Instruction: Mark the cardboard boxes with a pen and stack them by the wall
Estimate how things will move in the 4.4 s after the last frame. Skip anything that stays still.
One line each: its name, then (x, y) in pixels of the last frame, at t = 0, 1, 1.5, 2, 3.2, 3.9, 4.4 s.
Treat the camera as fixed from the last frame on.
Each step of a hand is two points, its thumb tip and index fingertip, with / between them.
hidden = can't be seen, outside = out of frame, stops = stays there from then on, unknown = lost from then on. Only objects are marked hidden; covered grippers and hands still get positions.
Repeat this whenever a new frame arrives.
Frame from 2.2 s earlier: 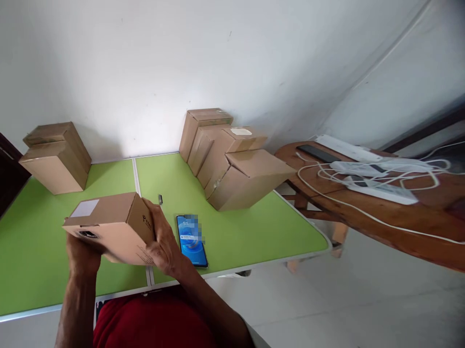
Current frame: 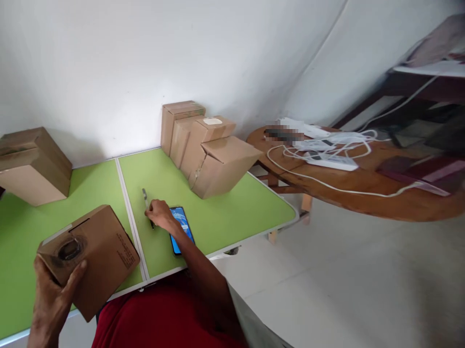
smartphone: (182, 230) (182, 230) (182, 230) (182, 230) (175, 231) (125, 237) (121, 239)
black and clear pen: (147, 208) (134, 232) (155, 211) (166, 187) (141, 195) stops
cardboard box with white label: (91, 259) (130, 252) (132, 254) (123, 254) (118, 225) (133, 219) (138, 223)
left hand: (86, 254)/(58, 240) (117, 244)/(96, 224) (117, 244)/(94, 225) (107, 245)/(86, 229) (111, 226)/(96, 218) (121, 229)/(116, 214) (119, 233)/(115, 217)
right hand: (144, 211)/(145, 213) (116, 237)/(116, 243) (136, 209)/(136, 215) (153, 182)/(147, 197) (170, 241)/(178, 232) (134, 245)/(129, 231) (128, 243)/(124, 233)

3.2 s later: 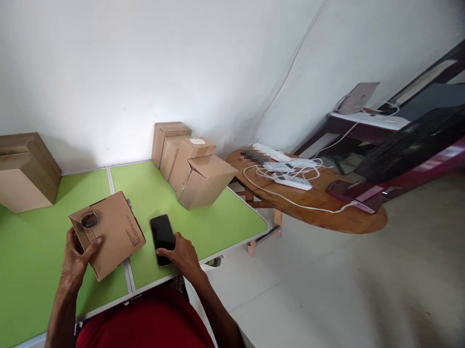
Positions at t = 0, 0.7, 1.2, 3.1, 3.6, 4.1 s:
smartphone: (163, 240) (119, 240) (114, 244) (156, 204) stops
cardboard box with white label: (108, 233) (123, 227) (128, 231) (129, 230) (152, 250) (193, 222)
left hand: (102, 234)/(85, 225) (111, 237)/(107, 222) (110, 241)/(105, 225) (123, 258)/(110, 231) (151, 258)/(132, 220) unknown
right hand: (159, 251)/(167, 242) (126, 249)/(120, 238) (120, 248)/(115, 240) (147, 221)/(142, 200) unknown

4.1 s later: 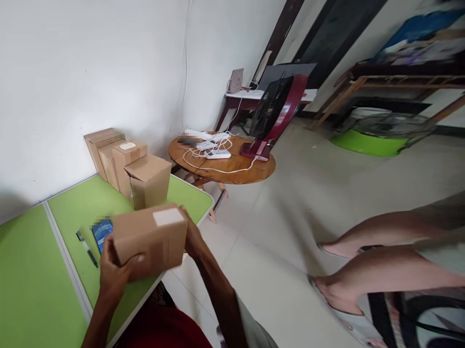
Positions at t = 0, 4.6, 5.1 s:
cardboard box with white label: (147, 241) (166, 202) (166, 202)
right hand: (172, 211)/(158, 217) (67, 296)/(67, 265) (72, 297)/(73, 262)

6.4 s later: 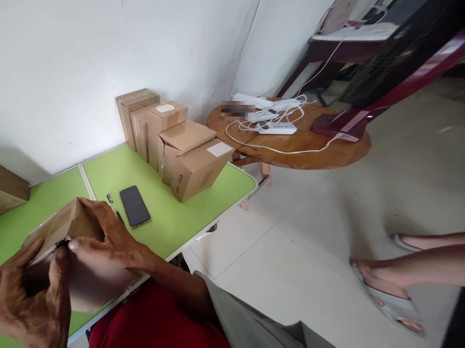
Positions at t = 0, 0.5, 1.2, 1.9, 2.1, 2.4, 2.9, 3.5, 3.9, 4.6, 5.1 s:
smartphone: (135, 207) (135, 207) (135, 207) (135, 207) (135, 207) (135, 207) (135, 207) (125, 213) (118, 214) hidden hidden
black and clear pen: (116, 210) (107, 204) (115, 212) (117, 237) (122, 234) (155, 211) (147, 199) (149, 205) stops
flat cardboard box with torn corner: (80, 253) (81, 257) (94, 258) (93, 258) (93, 259) (93, 258) (95, 257) (95, 257) (93, 258) (94, 260) (88, 264)
right hand: (65, 241)/(74, 201) (113, 214)/(108, 215) (122, 204)/(107, 204) (101, 233)/(101, 236) (106, 232)/(112, 239) (134, 207)/(139, 219) (150, 206)/(156, 208) (130, 227)/(140, 209) (128, 225)/(134, 212) (122, 263)/(119, 249) (103, 288)/(103, 266)

